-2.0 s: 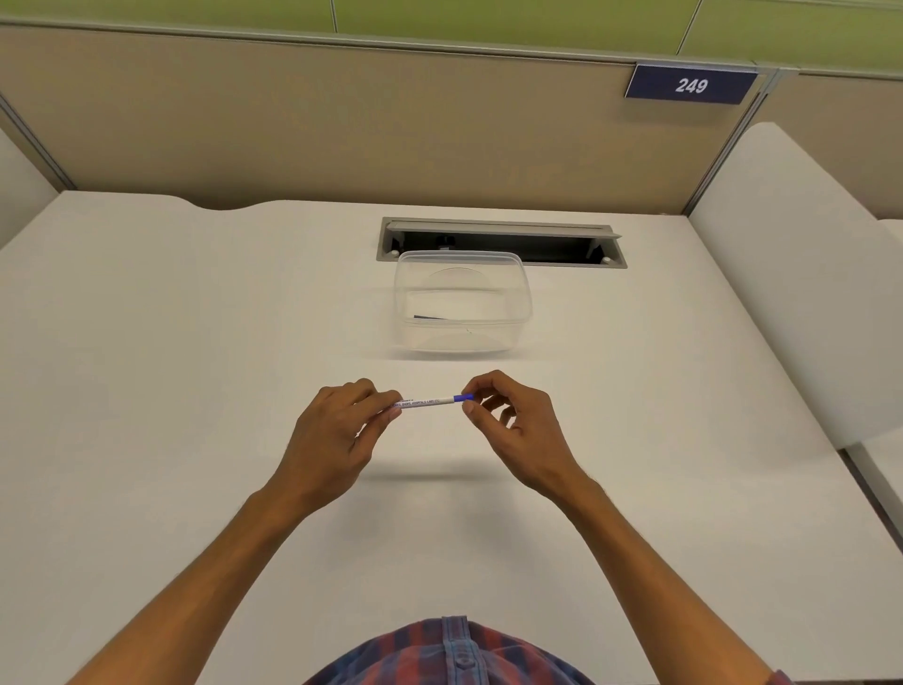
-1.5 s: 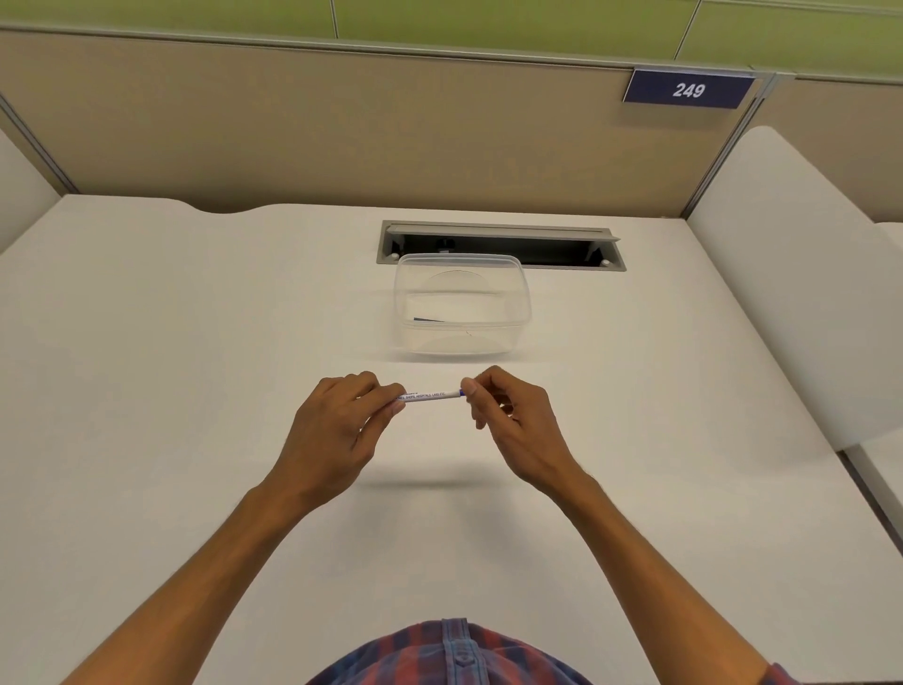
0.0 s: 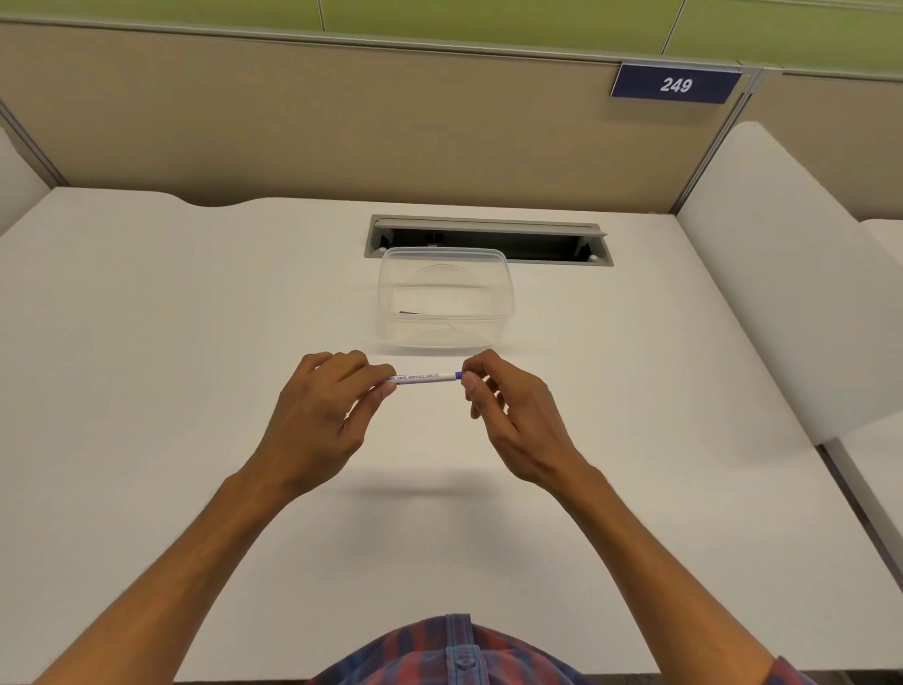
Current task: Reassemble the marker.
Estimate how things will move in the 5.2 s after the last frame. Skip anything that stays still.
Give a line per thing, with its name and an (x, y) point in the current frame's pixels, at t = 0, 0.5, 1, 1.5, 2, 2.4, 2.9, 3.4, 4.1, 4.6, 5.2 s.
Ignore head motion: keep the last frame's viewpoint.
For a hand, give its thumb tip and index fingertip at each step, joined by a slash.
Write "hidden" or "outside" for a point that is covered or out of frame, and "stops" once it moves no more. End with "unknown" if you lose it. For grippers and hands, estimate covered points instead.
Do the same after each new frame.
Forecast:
white marker pen with blue cap: (406, 379) (421, 373) (430, 369) (425, 369) (423, 369) (406, 369) (402, 375) (404, 370) (403, 364) (408, 368) (400, 369)
left hand: (382, 382)/(387, 377) (399, 373)/(403, 368) (407, 371)/(410, 365) (401, 371)/(405, 362) (400, 367)/(404, 360) (381, 369)/(387, 361) (379, 373)/(385, 363) (377, 367)/(383, 359) (379, 363)/(383, 355) (383, 367)/(389, 358) (382, 375)/(386, 360)
right hand: (468, 371)/(465, 388) (477, 366)/(472, 367) (491, 358)/(488, 376) (484, 368)/(481, 366) (486, 344)/(488, 403) (468, 366)/(465, 370) (470, 355)/(469, 407) (468, 370)/(465, 376) (471, 365)/(465, 373) (479, 346)/(475, 410) (476, 361)/(466, 376)

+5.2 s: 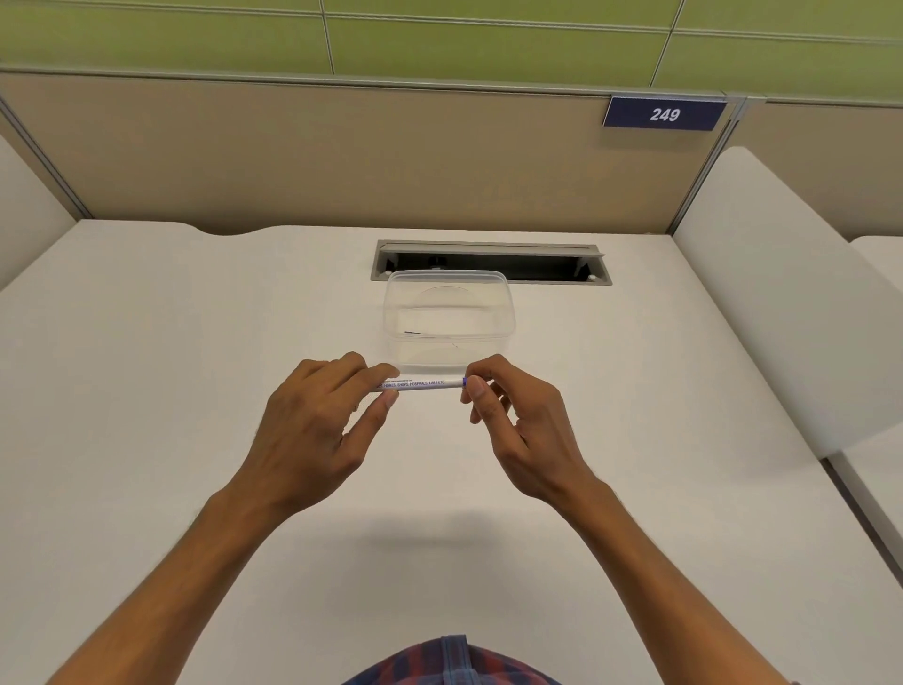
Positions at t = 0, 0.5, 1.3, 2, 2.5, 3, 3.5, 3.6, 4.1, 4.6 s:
white marker pen with blue cap: (404, 384) (406, 388) (406, 379) (412, 374) (412, 372) (407, 370) (405, 373) (407, 373) (408, 377) (407, 366)
left hand: (387, 390)/(391, 376) (390, 392)/(387, 390) (394, 383)/(390, 383) (403, 379)/(396, 381) (401, 375)/(387, 377) (395, 373)/(388, 378) (396, 375)/(380, 378) (398, 376)/(387, 378) (399, 380)/(390, 390) (399, 370)/(381, 372)
right hand: (475, 376)/(466, 390) (472, 365)/(476, 418) (473, 361)/(473, 399) (475, 359)/(471, 382) (470, 354)/(482, 397) (472, 359)/(468, 375) (466, 353)/(472, 393) (469, 353)/(468, 381) (469, 360)/(476, 388) (468, 346)/(475, 391)

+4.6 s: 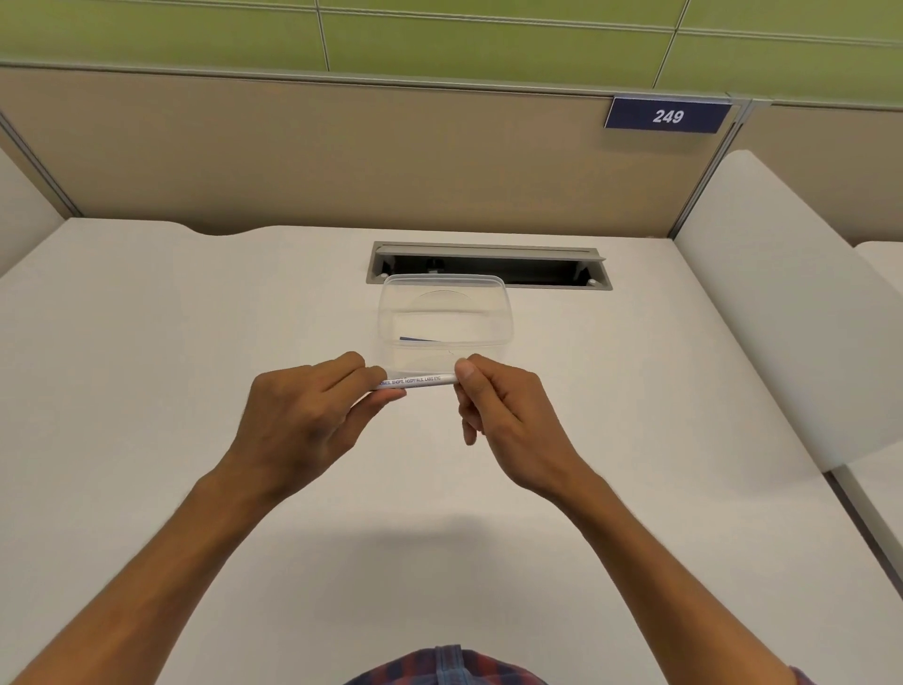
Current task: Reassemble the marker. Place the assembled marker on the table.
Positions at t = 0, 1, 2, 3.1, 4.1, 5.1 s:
white marker pen with blue cap: (399, 381) (398, 383) (397, 388) (397, 379) (430, 379) (462, 426)
left hand: (390, 386)/(372, 387) (390, 389)/(370, 397) (390, 397)/(361, 419) (386, 389)/(348, 410) (419, 408)/(434, 421) (425, 464)/(401, 425)
right hand: (463, 361)/(470, 408) (459, 366)/(467, 409) (448, 367)/(461, 399) (450, 365)/(454, 389) (457, 337)/(444, 336) (467, 384)/(477, 415)

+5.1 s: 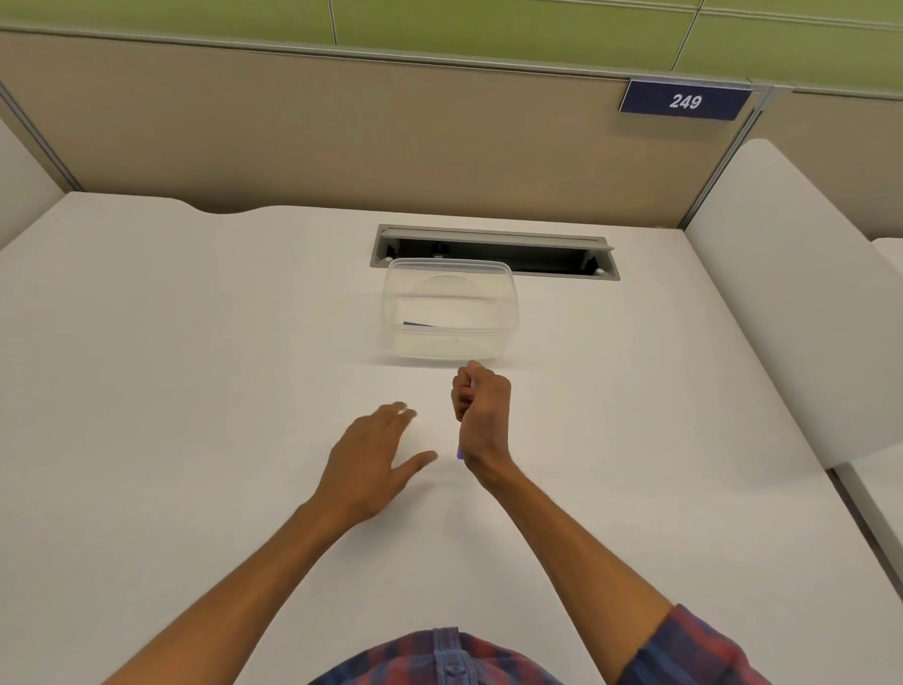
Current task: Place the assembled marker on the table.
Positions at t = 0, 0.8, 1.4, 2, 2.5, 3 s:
white marker pen with blue cap: (466, 412) (458, 406) (453, 402) (454, 441) (431, 448) (439, 449)
left hand: (427, 450)/(403, 410) (386, 458)/(360, 414) stops
right hand: (472, 371)/(481, 402) (481, 394)/(487, 408) (487, 366)/(466, 378) (460, 466)/(467, 466) (426, 449)/(447, 459) (434, 444)/(453, 464)

